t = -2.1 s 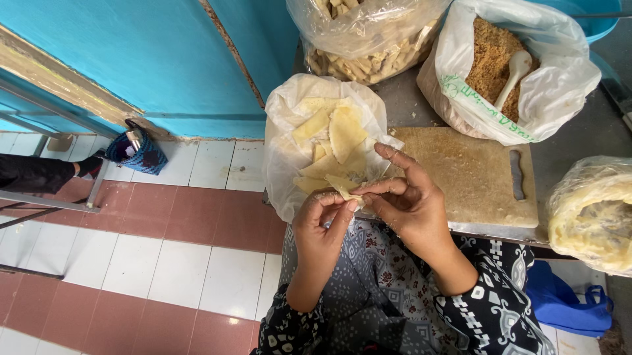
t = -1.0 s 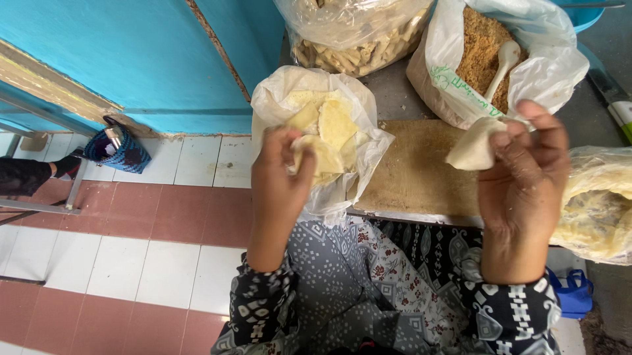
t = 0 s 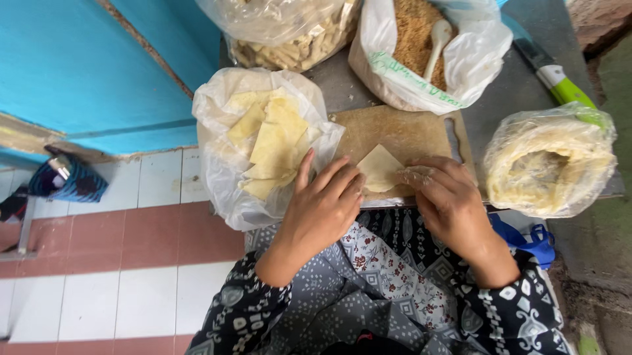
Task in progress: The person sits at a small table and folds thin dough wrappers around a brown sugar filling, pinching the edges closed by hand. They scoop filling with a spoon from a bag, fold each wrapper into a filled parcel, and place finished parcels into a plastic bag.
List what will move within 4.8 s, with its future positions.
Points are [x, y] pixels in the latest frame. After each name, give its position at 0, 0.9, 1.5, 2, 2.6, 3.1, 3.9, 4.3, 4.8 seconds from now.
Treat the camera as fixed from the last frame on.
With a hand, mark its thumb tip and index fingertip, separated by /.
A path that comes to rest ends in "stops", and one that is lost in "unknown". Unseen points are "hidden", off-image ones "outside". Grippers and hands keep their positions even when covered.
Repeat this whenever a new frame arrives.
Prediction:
thin dough wrapper: [379, 169] [376, 170] [376, 170] [376, 170] [387, 169] [395, 169] [386, 169] [386, 171] [392, 171]
left hand: [357, 199]/[356, 182] [466, 238]/[475, 204] [463, 242]/[477, 204] [460, 245]/[474, 201] [376, 193]/[369, 174] [381, 195]/[372, 177] [376, 192]/[369, 179] [366, 173]/[354, 160] [373, 166]/[366, 162]
right hand: [418, 189]/[405, 175] [526, 190]/[506, 174] [540, 173]/[505, 159] [544, 168]/[513, 158] [416, 169]/[388, 149] [437, 173]/[395, 143] [416, 181]/[383, 143] [462, 147]/[450, 127] [432, 84]/[453, 46]

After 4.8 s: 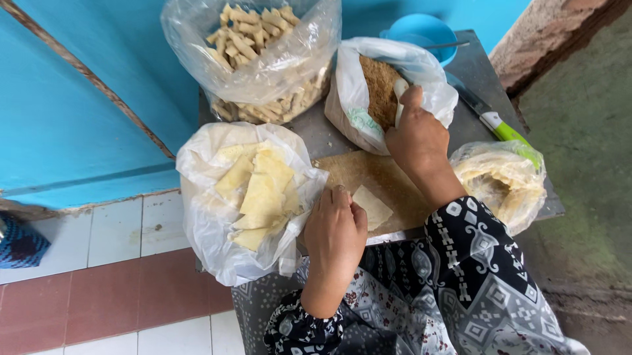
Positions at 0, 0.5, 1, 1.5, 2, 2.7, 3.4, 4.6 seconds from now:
white plastic spoon: [401, 95] [417, 95] [412, 101] [411, 150] [388, 214] [394, 209] [394, 110] [394, 110]
left hand: [354, 205]/[347, 202] [355, 217]/[350, 200] [352, 220]/[344, 199] [349, 218]/[340, 197] [349, 217]/[341, 195] [356, 216]/[349, 191] [363, 219]/[360, 214] [356, 227]/[358, 216]
right hand: [396, 128]/[410, 98] [453, 90]/[443, 89] [454, 90]/[445, 90] [466, 144]/[457, 141] [437, 223]/[433, 217] [420, 235]/[419, 230] [405, 208]/[411, 202] [393, 238]/[379, 221]

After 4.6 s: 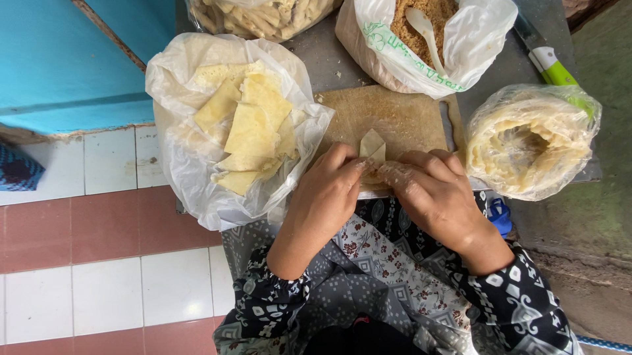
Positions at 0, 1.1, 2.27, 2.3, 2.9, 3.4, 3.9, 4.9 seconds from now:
thin dough wrapper: [372, 156] [366, 145] [367, 146] [367, 146] [366, 146] [364, 151] [371, 155] [367, 140]
left hand: [359, 176]/[362, 164] [363, 162]/[357, 157] [362, 160]/[354, 154] [362, 160]/[354, 155] [362, 165]/[362, 149] [364, 159]/[361, 137] [361, 161]/[366, 136] [350, 161]/[357, 134]
right hand: [398, 191]/[386, 171] [373, 164]/[390, 142] [370, 173]/[379, 148] [369, 172]/[379, 147] [371, 166]/[378, 139] [369, 165]/[379, 137] [372, 164]/[384, 131] [378, 154]/[384, 130]

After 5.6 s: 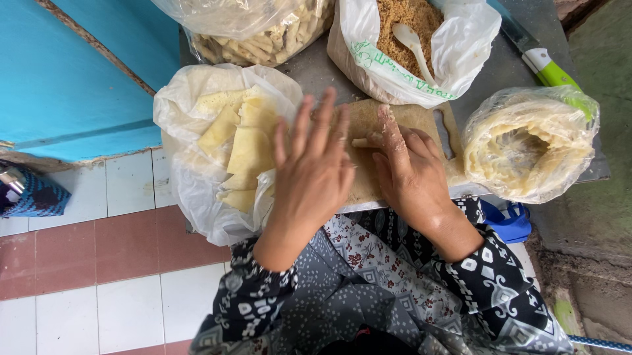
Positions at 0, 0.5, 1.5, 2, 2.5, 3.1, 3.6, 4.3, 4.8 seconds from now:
thin dough wrapper: [251, 152] [251, 152] [251, 152] [256, 130] [308, 180] [336, 228] [329, 243] [352, 231] [326, 237]
left hand: [347, 156]/[342, 107] [190, 246]/[168, 208] [184, 269]/[166, 250] [262, 183]/[241, 158] [297, 206]/[288, 179] [326, 239]/[319, 222] [308, 235]/[299, 228] [340, 250]/[336, 227] [275, 239]/[286, 226]
right hand: [377, 158]/[384, 106] [380, 145]/[370, 92] unknown

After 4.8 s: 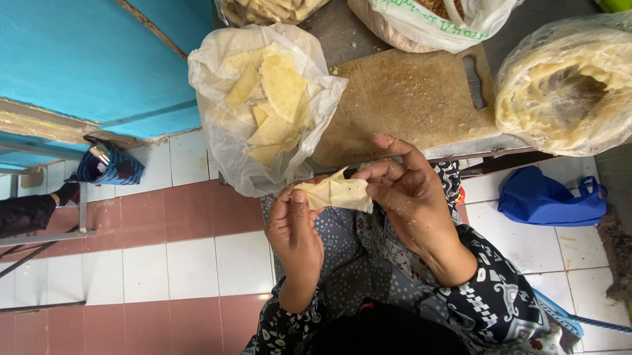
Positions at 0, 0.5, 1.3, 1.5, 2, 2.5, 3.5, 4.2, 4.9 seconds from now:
thin dough wrapper: [346, 193] [377, 196] [394, 120] [398, 121] [400, 130] [401, 131] [389, 135] [395, 133] [400, 135]
thin dough wrapper: [314, 193] [266, 189] [248, 97] stops
left hand: [300, 197]/[311, 186] [252, 183]/[261, 173] [368, 129]/[360, 112] [375, 125]/[364, 117] [374, 133]/[369, 118] [372, 134]/[366, 117] [360, 135]/[355, 121] [365, 133]/[360, 119] [380, 138]/[371, 120]
right hand: [374, 187]/[379, 138] [391, 189]/[375, 149] [432, 146]/[421, 107] [426, 142]/[424, 109] [447, 118]/[445, 84] [515, 50]/[518, 31] [561, 121]/[534, 101] [582, 107]/[547, 104] [426, 131]/[396, 106]

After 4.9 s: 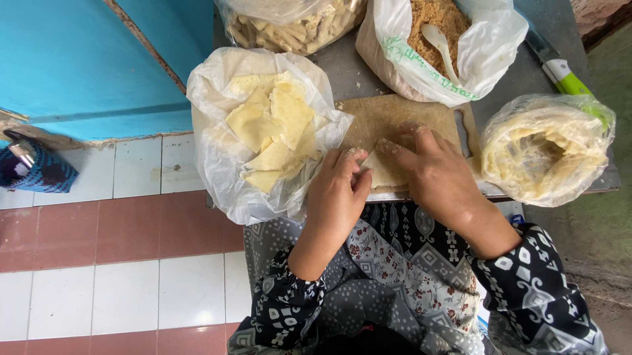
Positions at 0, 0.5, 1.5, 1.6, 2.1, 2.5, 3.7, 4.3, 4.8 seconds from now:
white plastic spoon: [440, 45] [440, 45] [438, 44] [445, 39] [454, 22] [447, 37] [409, 169] [398, 182] hidden
left hand: [369, 171]/[363, 154] [372, 171]/[361, 156] [367, 171]/[364, 148] [365, 170]/[362, 148] [365, 167]/[361, 148] [365, 167]/[360, 146] [361, 168]/[356, 143] [363, 166]/[358, 141] [370, 169]/[367, 137]
right hand: [411, 169]/[385, 143] [418, 171]/[389, 137] [454, 80]/[456, 53] [461, 72]/[461, 47] [486, 16]/outside [496, 26]/outside [457, 172]/[474, 144] [425, 236]/[419, 211] [455, 78]/[456, 23]

